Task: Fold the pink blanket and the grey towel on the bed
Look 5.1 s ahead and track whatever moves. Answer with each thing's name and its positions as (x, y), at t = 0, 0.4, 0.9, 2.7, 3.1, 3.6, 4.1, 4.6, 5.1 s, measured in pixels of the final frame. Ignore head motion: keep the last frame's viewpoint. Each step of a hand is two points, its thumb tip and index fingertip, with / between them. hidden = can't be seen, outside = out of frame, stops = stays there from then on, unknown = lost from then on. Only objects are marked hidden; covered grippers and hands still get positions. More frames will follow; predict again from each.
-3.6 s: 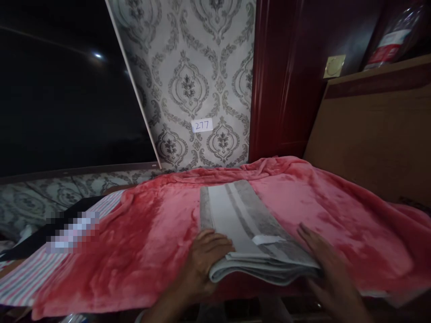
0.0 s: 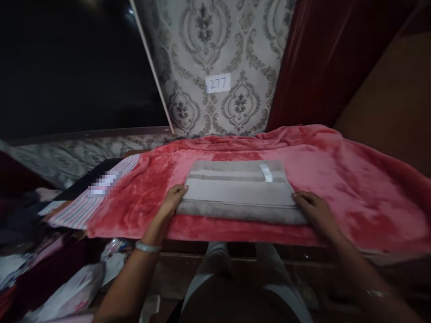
left hand: (190, 185)/(188, 193) (192, 185)/(188, 188) (194, 186)/(189, 189) (196, 161)/(192, 163) (223, 171)/(221, 161) (219, 169)/(214, 162) (205, 178)/(201, 168) (203, 203)/(205, 188) (199, 213)/(211, 200)
right hand: (294, 196)/(291, 199) (298, 192)/(297, 198) (298, 194)/(298, 198) (256, 186)/(260, 173) (252, 172)/(254, 162) (253, 173)/(256, 163) (258, 173)/(260, 161) (264, 211)/(262, 191) (279, 220)/(266, 197)

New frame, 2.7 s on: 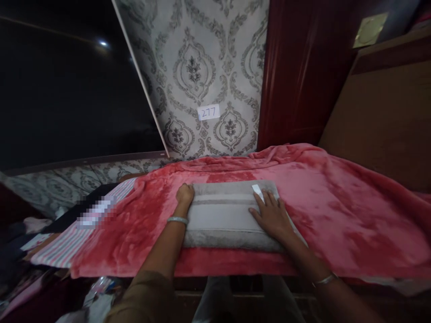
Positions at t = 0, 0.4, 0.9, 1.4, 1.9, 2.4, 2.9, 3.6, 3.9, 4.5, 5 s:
left hand: (192, 184)/(188, 186) (219, 193)/(217, 183) (214, 191)/(209, 184) (200, 201)/(197, 190) (198, 230)/(200, 213) (194, 242)/(207, 227) (185, 243)/(196, 229) (221, 232)/(237, 220) (221, 236)/(237, 223) (224, 191)/(223, 181) (219, 192)/(212, 186)
right hand: (252, 209)/(255, 194) (247, 193)/(248, 183) (249, 194)/(251, 184) (253, 195)/(254, 182) (262, 237)/(258, 214) (278, 247)/(262, 222) (286, 248)/(266, 225) (291, 252)/(269, 221) (289, 252)/(269, 223) (248, 189)/(248, 178) (251, 197)/(249, 186)

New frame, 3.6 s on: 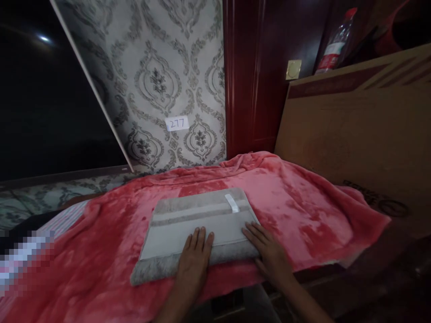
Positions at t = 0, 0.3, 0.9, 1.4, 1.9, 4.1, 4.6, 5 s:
grey towel: (200, 231) (200, 229) (206, 230) (211, 233) (209, 234) (197, 231) (200, 231) (201, 232)
left hand: (195, 252)/(211, 234) (195, 258)/(211, 238) (196, 205)/(195, 195) (191, 206)/(184, 201) (153, 213)/(155, 216) (159, 211)/(157, 218) stops
right hand: (262, 258)/(241, 230) (261, 258)/(241, 232) (220, 200)/(219, 188) (223, 207)/(221, 196) (223, 208)/(222, 197) (244, 205)/(242, 201) (246, 205)/(247, 205) (246, 203)/(246, 204)

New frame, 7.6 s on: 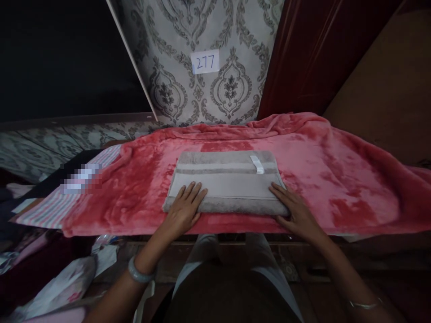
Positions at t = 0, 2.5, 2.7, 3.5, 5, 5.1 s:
grey towel: (226, 182) hidden (333, 178) outside hidden hidden
left hand: (196, 210)/(206, 191) (304, 255)/(295, 207) unknown

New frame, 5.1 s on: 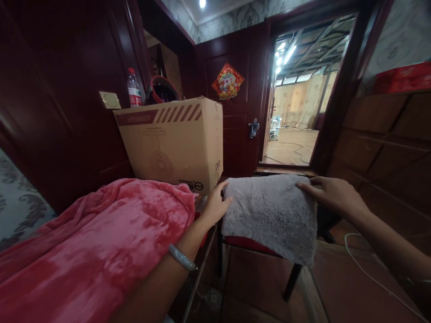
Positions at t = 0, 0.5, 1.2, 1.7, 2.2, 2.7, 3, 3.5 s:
grey towel: (271, 214) (273, 213) (270, 207) (272, 210) (270, 206) (270, 212) (270, 213) (239, 222)
left hand: (232, 199)/(230, 183) (235, 201)/(234, 184) (246, 200)/(243, 180) (243, 202)/(242, 180) (241, 199)/(240, 181) (224, 215)/(222, 185) (183, 227)/(182, 205) outside
right hand: (293, 185)/(303, 185) (280, 198)/(275, 179) (276, 200)/(280, 180) (283, 207)/(280, 177) (293, 203)/(289, 181) (286, 208)/(282, 179) (261, 203)/(252, 181) (174, 283)/(158, 269)

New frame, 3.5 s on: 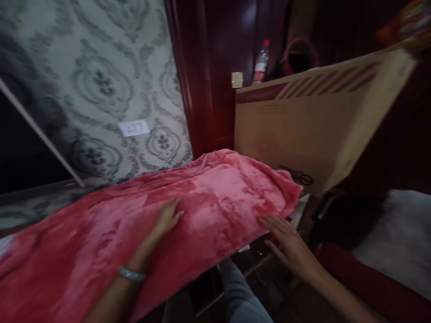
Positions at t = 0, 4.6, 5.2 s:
pink fleece blanket: (145, 231) (172, 228) (174, 229)
left hand: (180, 210)/(179, 199) outside outside

